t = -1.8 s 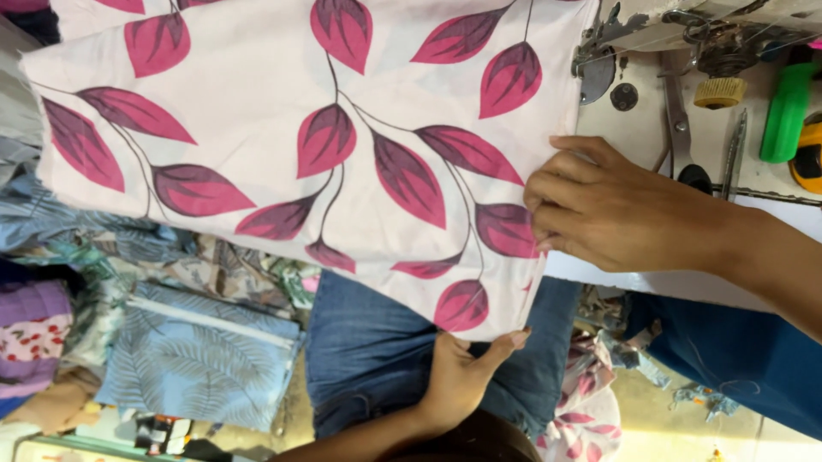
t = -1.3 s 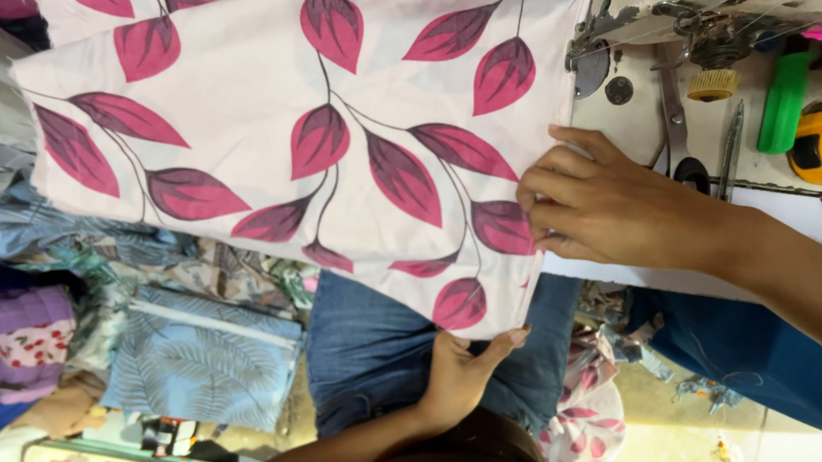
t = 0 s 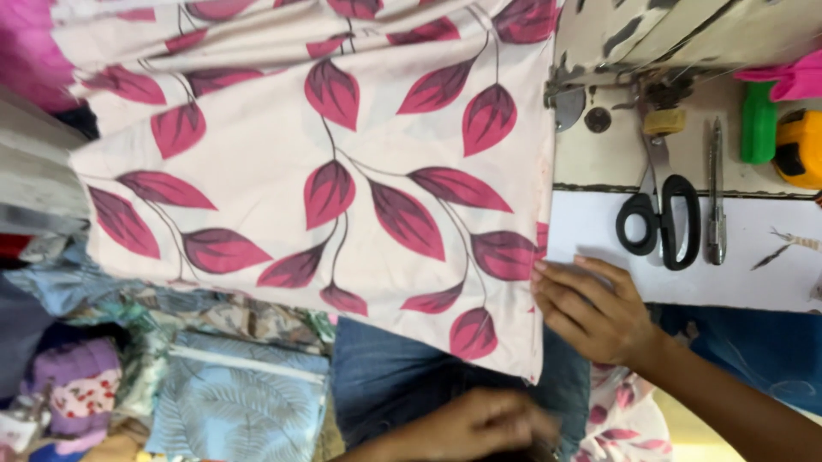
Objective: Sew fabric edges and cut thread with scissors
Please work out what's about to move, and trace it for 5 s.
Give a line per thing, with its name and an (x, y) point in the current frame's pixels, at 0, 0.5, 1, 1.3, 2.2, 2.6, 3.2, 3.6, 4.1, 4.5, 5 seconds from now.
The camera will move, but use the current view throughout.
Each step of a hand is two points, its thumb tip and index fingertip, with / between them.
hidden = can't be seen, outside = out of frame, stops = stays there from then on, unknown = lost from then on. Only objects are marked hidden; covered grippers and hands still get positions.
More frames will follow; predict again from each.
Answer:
pale pink fabric with magenta leaf print: (335, 149) (358, 153) (367, 141) (362, 141) (356, 140) (360, 137) (358, 133) (356, 133) (362, 136) (367, 137) (371, 152)
left hand: (527, 430)/(551, 439) (568, 232)/(573, 221) (560, 191)/(549, 179) (556, 183)/(545, 172) (567, 192)/(556, 151) (556, 220)/(557, 143) (563, 218)/(560, 194) (558, 221)/(550, 214) (564, 208)/(560, 189) (578, 196)/(573, 199) (575, 208)/(573, 218)
right hand: (532, 294)/(533, 296) (544, 306)/(555, 313) (551, 299)/(558, 305) (554, 296)/(558, 301) (552, 288)/(550, 290) (555, 280)/(555, 295) (557, 284)/(550, 289) (555, 283)/(547, 287) (560, 287)/(551, 289) (564, 286)/(558, 290) (580, 284)/(576, 287)

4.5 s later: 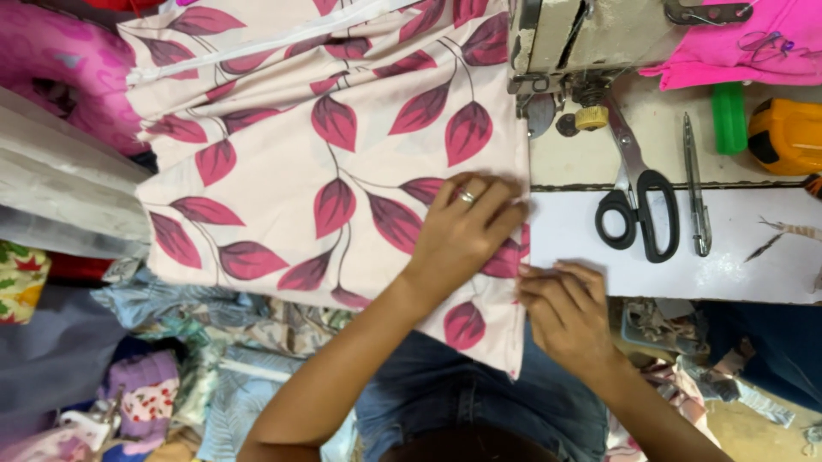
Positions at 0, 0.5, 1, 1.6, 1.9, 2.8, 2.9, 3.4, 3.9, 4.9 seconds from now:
pale pink fabric with magenta leaf print: (339, 168) (344, 180) (352, 191) (363, 198) (373, 193) (363, 201) (363, 201) (360, 193) stops
left hand: (526, 209)/(523, 212) (522, 220)/(525, 229) (516, 199)/(533, 192) (542, 197)/(546, 205) (564, 211)/(549, 212) (554, 230)/(536, 225) (552, 244)/(542, 229) (520, 208)/(525, 213) (530, 176)/(544, 174) (551, 164)/(546, 171)
right hand: (523, 292)/(523, 297) (534, 289)/(535, 293) (545, 293)/(541, 264) (536, 290)/(538, 290) (543, 296)/(549, 331) (572, 303)/(546, 321) (563, 298)/(545, 321) (540, 289)/(544, 318) (548, 290)/(551, 325) (557, 291)/(545, 316)

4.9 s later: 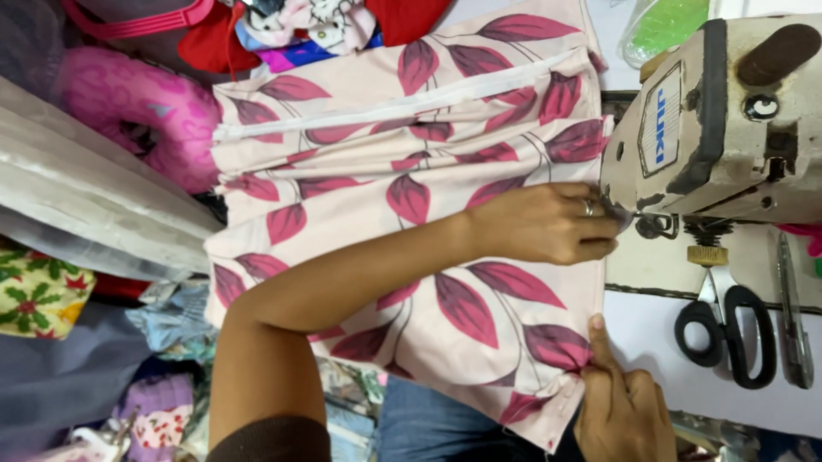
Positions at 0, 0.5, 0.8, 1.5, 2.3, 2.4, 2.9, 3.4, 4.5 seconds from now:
left hand: (608, 235)/(601, 241) (613, 240)/(615, 246) (602, 224)/(614, 237) (607, 233)/(596, 248) (600, 245)/(600, 256) (605, 248)/(598, 258) (610, 264)/(612, 261) (589, 263)/(604, 261) (581, 271)/(604, 255)
right hand: (607, 368)/(591, 393) (607, 372)/(598, 402) (602, 370)/(600, 407) (600, 369)/(600, 412) (602, 371)/(600, 410) (601, 370)/(600, 411) (608, 368)/(597, 402) (615, 369)/(601, 398) (611, 367)/(599, 373)

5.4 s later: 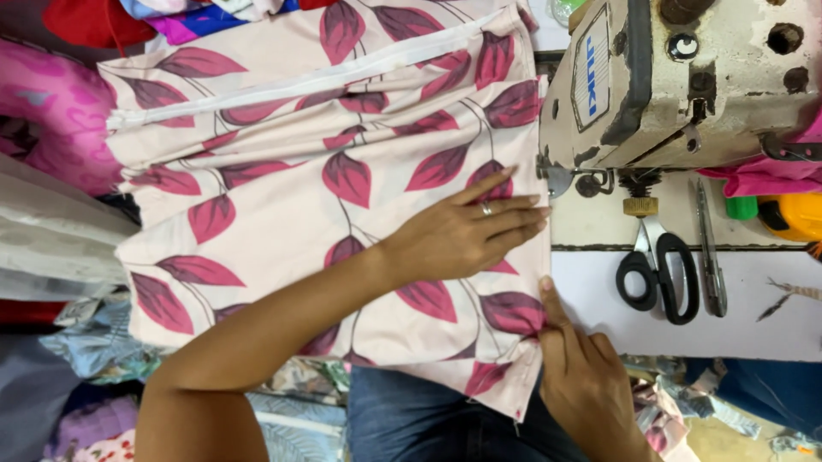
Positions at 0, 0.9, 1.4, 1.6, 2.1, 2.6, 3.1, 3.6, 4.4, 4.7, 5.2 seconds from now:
left hand: (519, 241)/(541, 228) (526, 254)/(542, 245) (527, 266)/(550, 242) (528, 265)/(559, 234) (532, 268)/(564, 234) (532, 267)/(562, 232) (528, 267)/(560, 231) (530, 264)/(562, 231) (529, 262)/(559, 235) (531, 263)/(560, 238) (518, 187)/(541, 184)
right hand: (544, 332)/(547, 351) (555, 332)/(554, 356) (560, 336)/(559, 356) (546, 336)/(556, 352) (555, 338)/(560, 356) (553, 338)/(559, 352) (552, 324)/(559, 343) (549, 309)/(552, 319) (545, 309)/(555, 318) (550, 307)/(553, 313) (548, 308)/(549, 310)

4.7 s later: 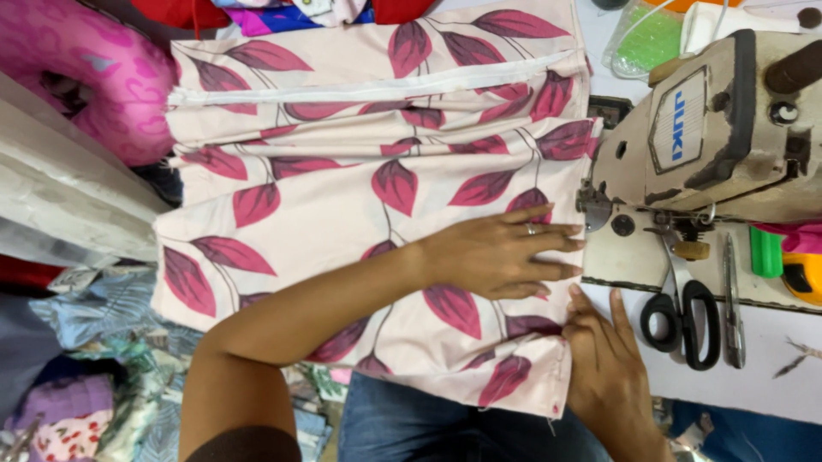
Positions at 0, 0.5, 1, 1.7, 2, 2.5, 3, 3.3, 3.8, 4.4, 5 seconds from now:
pale pink fabric with magenta leaf print: (389, 232) (392, 232) (387, 227) (385, 224) (384, 223) (383, 220) (383, 214) (383, 214) (385, 209) (383, 206) (377, 197)
left hand: (544, 293)/(574, 272) (544, 219)/(566, 219) (572, 157)/(565, 143) (551, 145)/(568, 141) (548, 143)/(566, 137) (552, 138)/(568, 132) (565, 123)/(573, 118) (579, 124)/(577, 111) (570, 116)/(577, 111) (568, 106)/(576, 100) (481, 227)/(462, 174)
right hand: (562, 337)/(562, 343) (560, 337)/(559, 339) (558, 332)/(555, 333) (559, 325)/(556, 334) (557, 322)/(554, 330) (551, 321)/(555, 325) (570, 309)/(559, 312) (575, 306)/(562, 309) (571, 299)/(561, 305) (575, 294)/(562, 296) (556, 323)/(555, 283)

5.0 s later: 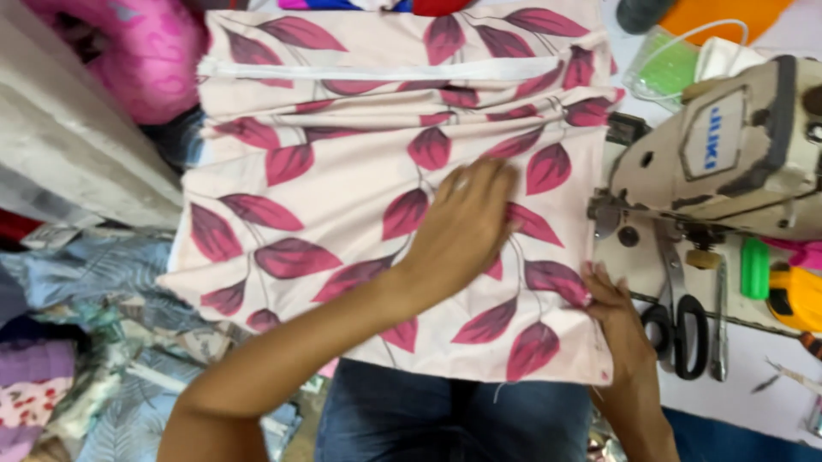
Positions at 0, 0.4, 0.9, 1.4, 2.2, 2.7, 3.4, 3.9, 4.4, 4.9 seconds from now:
pale pink fabric with magenta leaf print: (420, 180) (433, 172) (436, 161) (449, 168) (464, 161) stops
left hand: (520, 220)/(513, 167) (396, 226)/(382, 171) (479, 270)/(486, 250) (609, 391)/(606, 397) (602, 395)/(601, 394) (597, 392)/(604, 390) (592, 303)/(605, 294) (610, 279)/(602, 286) (620, 249)/(612, 255) (606, 292)/(599, 275)
right hand: (575, 322)/(577, 284) (588, 345)/(589, 328) (597, 342)/(582, 333) (600, 348)/(588, 335) (619, 378)/(608, 361) (602, 393)/(598, 383) (588, 381)/(589, 396) (589, 386)/(589, 392) (590, 388)/(588, 388) (586, 385)/(584, 381)

